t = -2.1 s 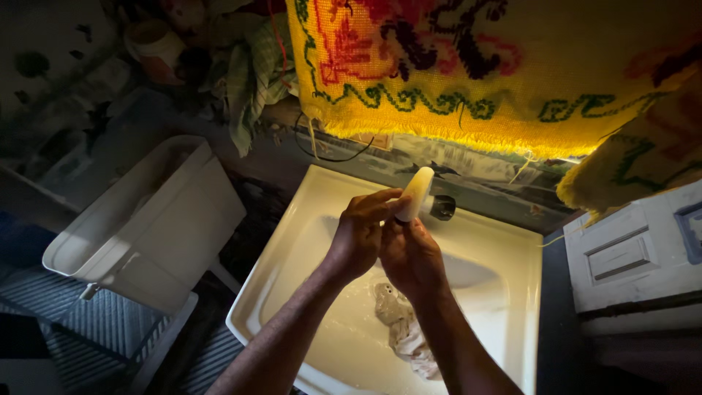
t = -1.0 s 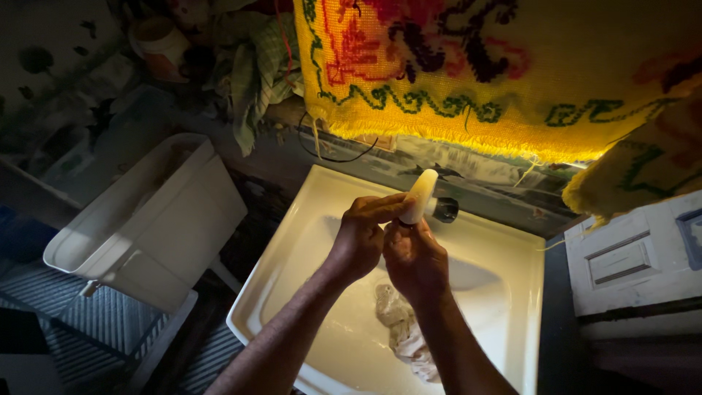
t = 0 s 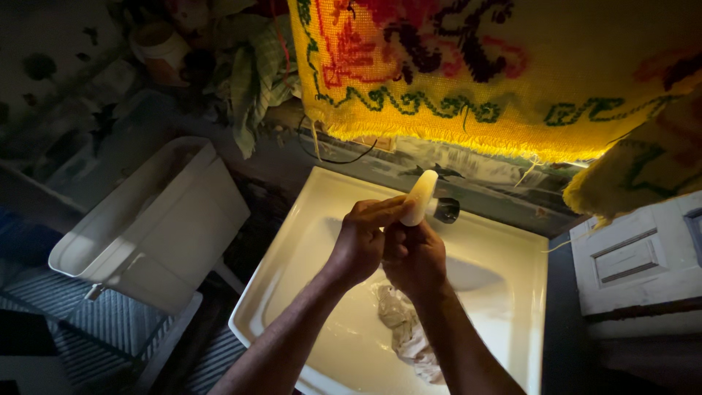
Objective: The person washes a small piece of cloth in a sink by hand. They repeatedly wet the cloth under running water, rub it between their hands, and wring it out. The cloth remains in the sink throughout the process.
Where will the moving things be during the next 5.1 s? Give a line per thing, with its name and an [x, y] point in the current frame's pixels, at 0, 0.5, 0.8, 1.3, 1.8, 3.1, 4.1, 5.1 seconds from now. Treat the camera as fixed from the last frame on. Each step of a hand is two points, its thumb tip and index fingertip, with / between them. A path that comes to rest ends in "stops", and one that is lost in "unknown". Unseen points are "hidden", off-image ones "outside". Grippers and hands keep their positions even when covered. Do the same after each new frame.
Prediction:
left hand: [388, 227]/[411, 201] [389, 221]/[410, 199] [397, 217]/[413, 201] [381, 225]/[413, 201] [381, 225]/[411, 200] [404, 218]/[412, 206] [404, 223]/[420, 204] [402, 224]/[416, 204]

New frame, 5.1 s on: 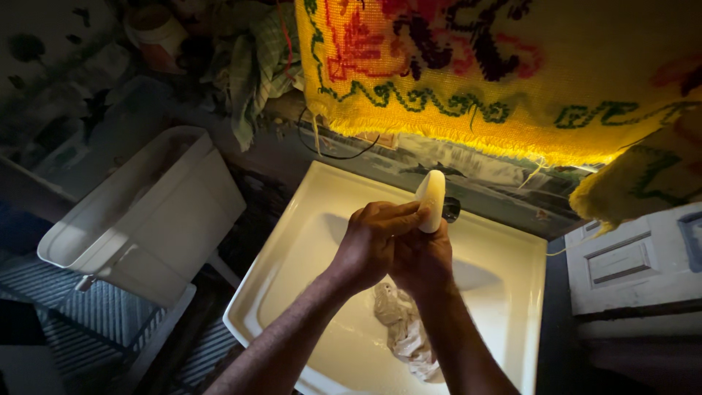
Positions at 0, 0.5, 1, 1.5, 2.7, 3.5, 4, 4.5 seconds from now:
left hand: [408, 225]/[423, 204] [371, 238]/[379, 227] [353, 293]/[360, 287] [354, 296]/[359, 291] [411, 229]/[421, 231] [413, 221]/[421, 229] [414, 223]/[422, 230] [405, 260]/[408, 267]
right hand: [422, 217]/[404, 212] [413, 289]/[408, 292] [434, 323]/[433, 315] [450, 271]/[454, 256] [462, 199]/[444, 214] [460, 199]/[444, 215] [462, 199]/[446, 214] [465, 207]/[446, 218]

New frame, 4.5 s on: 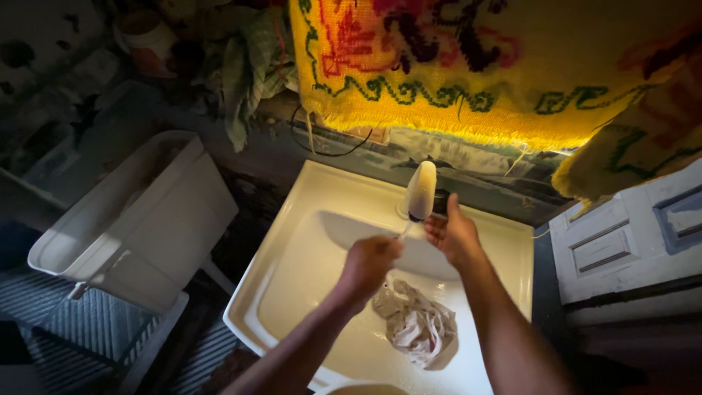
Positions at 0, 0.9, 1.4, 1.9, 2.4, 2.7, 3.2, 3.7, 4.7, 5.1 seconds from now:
white curved faucet spout: [422, 189] [422, 189] [422, 189] [422, 189] [437, 193] [435, 188] [434, 191] [431, 190] [424, 195] [424, 193]
left hand: [400, 247]/[403, 254] [358, 291]/[357, 289] [349, 296]/[348, 295] [375, 226]/[380, 214] [432, 198]/[436, 178] [430, 200]/[429, 178] [429, 203]/[427, 187] [425, 202]/[427, 191] [424, 229]/[434, 220] [432, 226]/[419, 219]
right hand: [454, 198]/[436, 210] [455, 194]/[453, 193] [451, 187]/[441, 200] [449, 185]/[441, 188] [449, 186]/[442, 186] [451, 192]/[443, 191] [450, 196]/[440, 192] [442, 198]/[439, 196] [448, 195]/[437, 204] [444, 198]/[435, 199]

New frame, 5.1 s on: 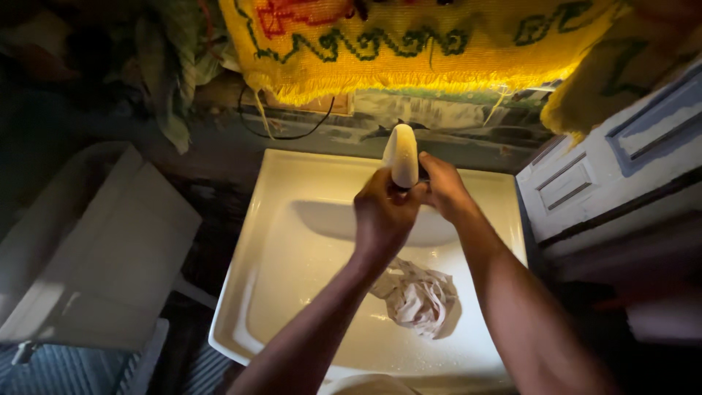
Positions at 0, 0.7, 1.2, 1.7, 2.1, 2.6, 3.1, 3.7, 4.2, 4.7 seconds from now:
black faucet knob: [423, 171] [427, 164] [431, 157] stops
left hand: [418, 189]/[402, 185] [427, 171]/[423, 176] [413, 166]/[409, 115] [435, 147]/[419, 143] [426, 149]/[419, 148] [429, 147]/[423, 145] [425, 165]/[417, 163] [430, 143]/[426, 139] [421, 148]/[421, 147] [420, 138]/[419, 139]
right hand: [420, 159]/[411, 162] [427, 157]/[413, 163] [400, 202]/[410, 179] [380, 167]/[383, 169] [388, 166]/[389, 152] [381, 174]/[379, 170] [372, 192]/[369, 182] [384, 169]/[383, 166] [407, 194]/[380, 188] [397, 187]/[391, 198]

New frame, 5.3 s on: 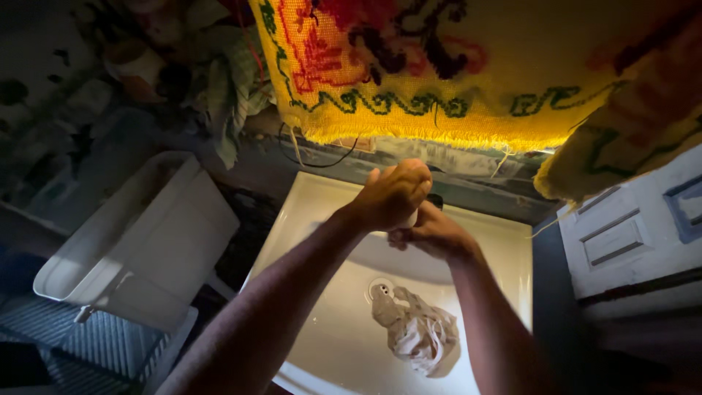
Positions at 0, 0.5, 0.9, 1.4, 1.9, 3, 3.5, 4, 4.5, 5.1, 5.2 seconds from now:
right hand: [392, 236]/[393, 231] [379, 219]/[380, 203] [380, 216]/[378, 210] [407, 229]/[393, 229] [393, 227]/[389, 226] [419, 221]/[392, 218] [415, 221]/[399, 202] [413, 221]/[397, 209] stops

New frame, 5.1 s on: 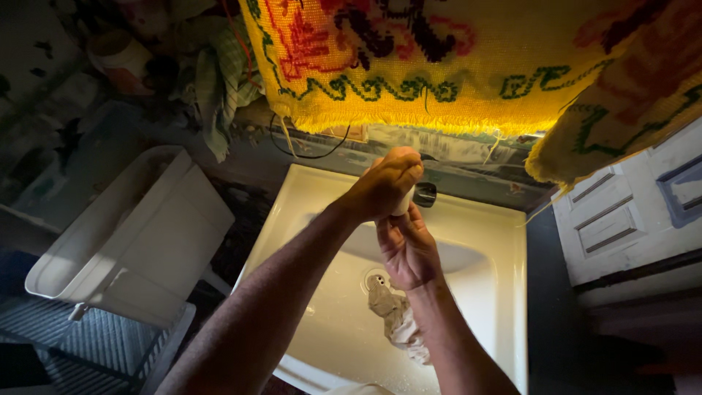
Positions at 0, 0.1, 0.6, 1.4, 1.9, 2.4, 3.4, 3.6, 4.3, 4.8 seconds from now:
small black faucet aerator: [396, 217] [396, 217] [397, 218] [396, 218] [395, 218] [395, 218] [395, 233] [394, 236] [401, 245] [412, 241]
right hand: [405, 211]/[395, 197] [409, 209]/[389, 198] [416, 205]/[387, 204] [412, 205]/[391, 204] [403, 212]/[393, 195] [400, 216]/[392, 197] [406, 236]/[399, 222] [405, 241]/[399, 226] [411, 248]/[399, 234] [409, 249]/[408, 230]

